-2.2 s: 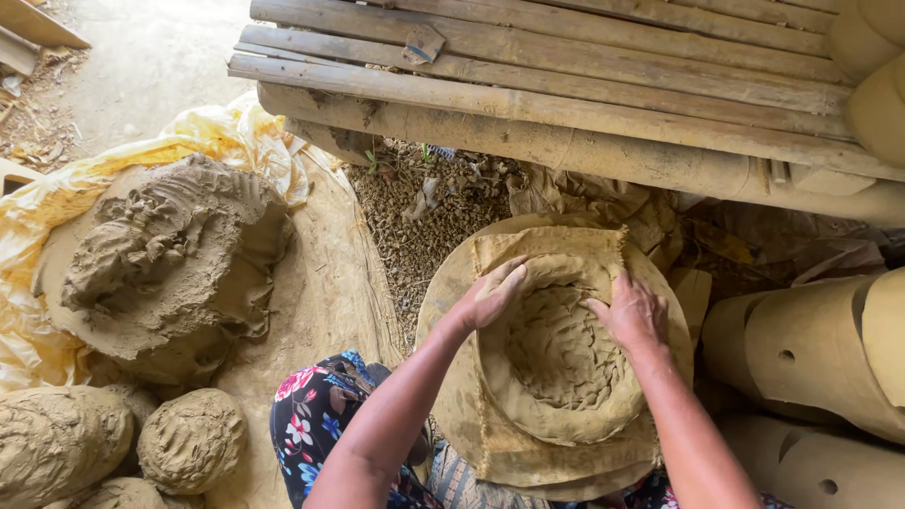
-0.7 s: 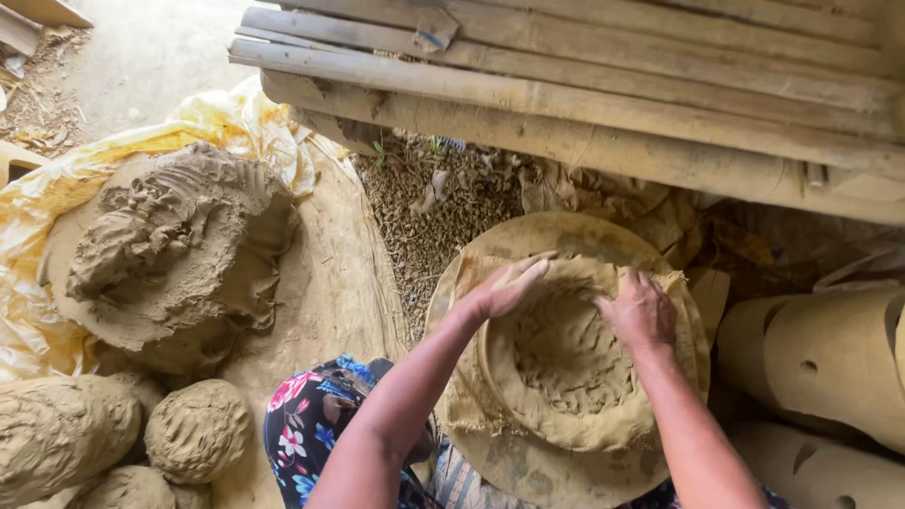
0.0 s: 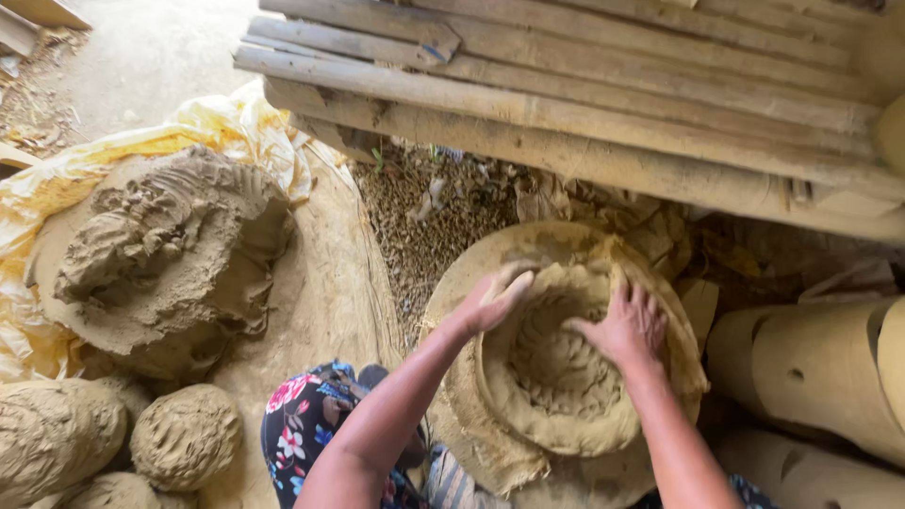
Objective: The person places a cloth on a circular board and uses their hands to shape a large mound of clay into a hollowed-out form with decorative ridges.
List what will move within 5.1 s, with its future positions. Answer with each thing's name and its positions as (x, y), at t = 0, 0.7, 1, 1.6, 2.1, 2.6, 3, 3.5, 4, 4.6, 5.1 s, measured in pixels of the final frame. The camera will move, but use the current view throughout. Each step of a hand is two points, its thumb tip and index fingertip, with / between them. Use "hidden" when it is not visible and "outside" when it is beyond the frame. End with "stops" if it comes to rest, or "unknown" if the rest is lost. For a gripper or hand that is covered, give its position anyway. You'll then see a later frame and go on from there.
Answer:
hollowed clay form: (563, 359) (573, 357) (569, 358) (577, 352) (567, 363) (572, 340) (572, 344) (568, 355) (570, 343) (574, 356) (575, 357)
round pottery turntable board: (560, 368) (568, 367) (563, 368) (570, 364) (565, 373) (573, 349) (573, 352) (574, 365) (576, 353) (577, 365) (577, 368)
clay-stained burlap cloth: (566, 363) (570, 363) (565, 364) (576, 359) (567, 369) (575, 347) (575, 348) (575, 359) (578, 347) (576, 362) (574, 364)
right hand: (580, 317)/(625, 258) (581, 303)/(618, 260) (578, 321)/(616, 269) (582, 305)/(616, 252) (574, 317)/(619, 252) (577, 313)/(621, 260) (579, 314)/(620, 253) (579, 310)/(620, 267) (584, 295)/(618, 265) (579, 317)/(622, 251) (580, 315)/(627, 255)

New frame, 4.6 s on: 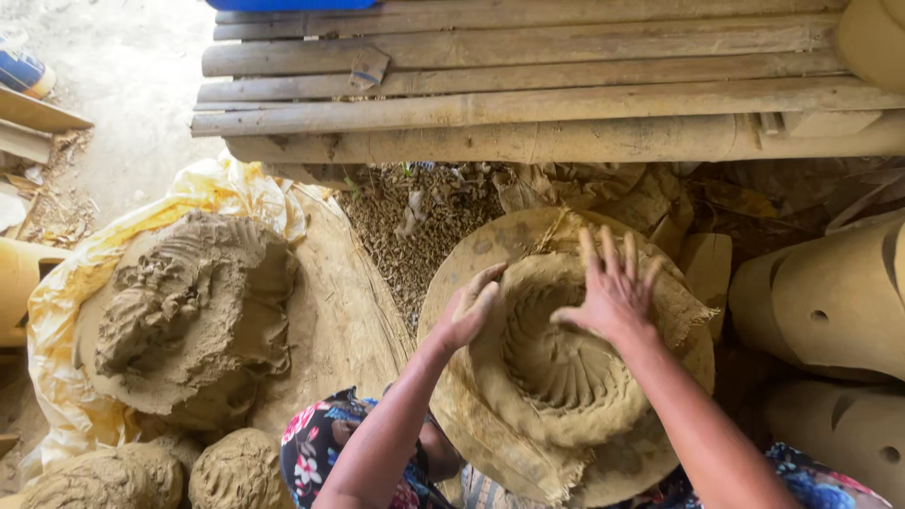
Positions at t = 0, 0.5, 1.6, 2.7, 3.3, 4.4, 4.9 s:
round pottery turntable board: (566, 356) (566, 360) (557, 358) (560, 354) (563, 357) (570, 375) (572, 367)
left hand: (502, 282)/(501, 251) (497, 284)/(503, 258) (507, 288)/(507, 256) (492, 300)/(487, 263) (485, 327)/(475, 294) (489, 329)/(465, 286) (479, 339)/(466, 300)
right hand: (562, 306)/(590, 232) (563, 305)/(593, 236) (556, 292)/(575, 243) (565, 303)/(603, 242) (655, 311)/(660, 284) (666, 385)/(681, 349) (688, 368)/(706, 338)

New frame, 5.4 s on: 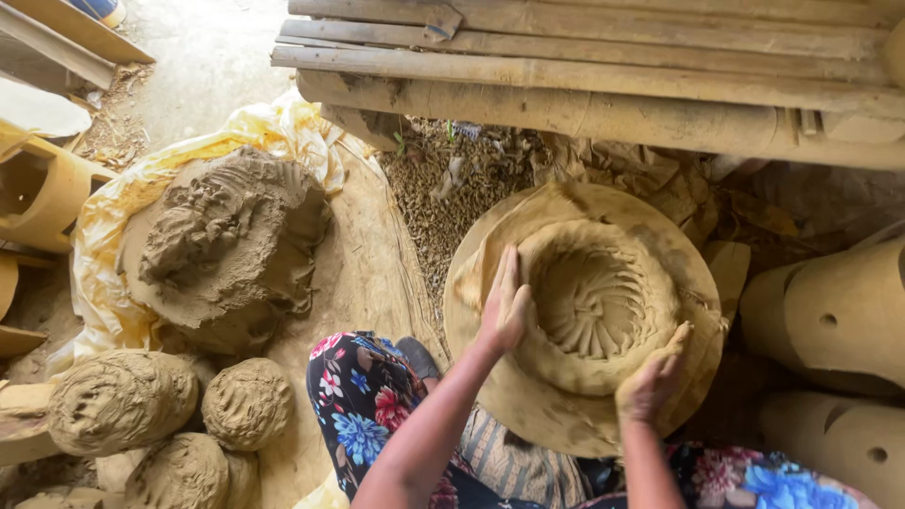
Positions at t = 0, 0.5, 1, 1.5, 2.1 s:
left hand: (521, 287)/(508, 249) (506, 281)/(494, 242) (456, 254)/(443, 236) (460, 308)/(451, 305) (474, 217)/(461, 223)
right hand: (660, 348)/(689, 325) (696, 338)/(722, 323) (666, 299)/(679, 278) (617, 314)/(633, 302) (616, 314)/(628, 308)

